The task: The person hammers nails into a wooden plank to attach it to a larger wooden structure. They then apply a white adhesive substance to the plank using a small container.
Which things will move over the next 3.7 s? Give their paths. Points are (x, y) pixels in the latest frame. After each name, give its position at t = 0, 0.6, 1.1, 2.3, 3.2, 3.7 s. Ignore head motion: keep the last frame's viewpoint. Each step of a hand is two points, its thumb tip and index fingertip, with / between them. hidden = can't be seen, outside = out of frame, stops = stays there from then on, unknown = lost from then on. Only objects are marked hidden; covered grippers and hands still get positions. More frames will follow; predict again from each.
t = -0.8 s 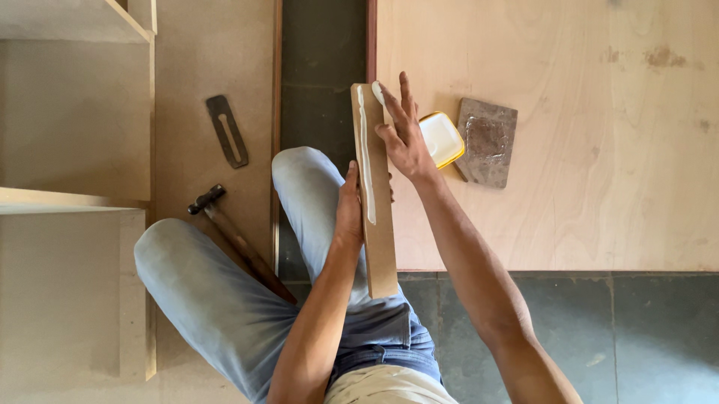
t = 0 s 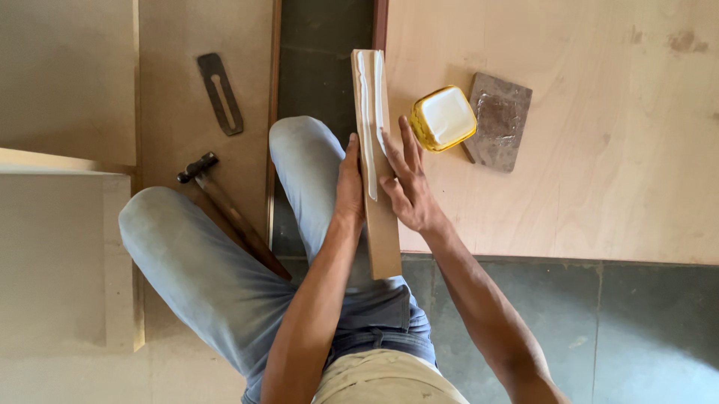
narrow wooden plank: (376, 164) (374, 161) (376, 164) (374, 171) (365, 138) (367, 127)
left hand: (350, 138)/(380, 134) (353, 132)/(387, 144) (359, 133)/(390, 146) (346, 156)/(375, 154) (346, 150)/(376, 146) (347, 143)/(373, 141)
right hand: (386, 178)/(386, 132) (409, 184)/(407, 145) (405, 97)/(401, 50) (372, 251)/(413, 191) (428, 154)/(452, 120) (411, 195)/(410, 160)

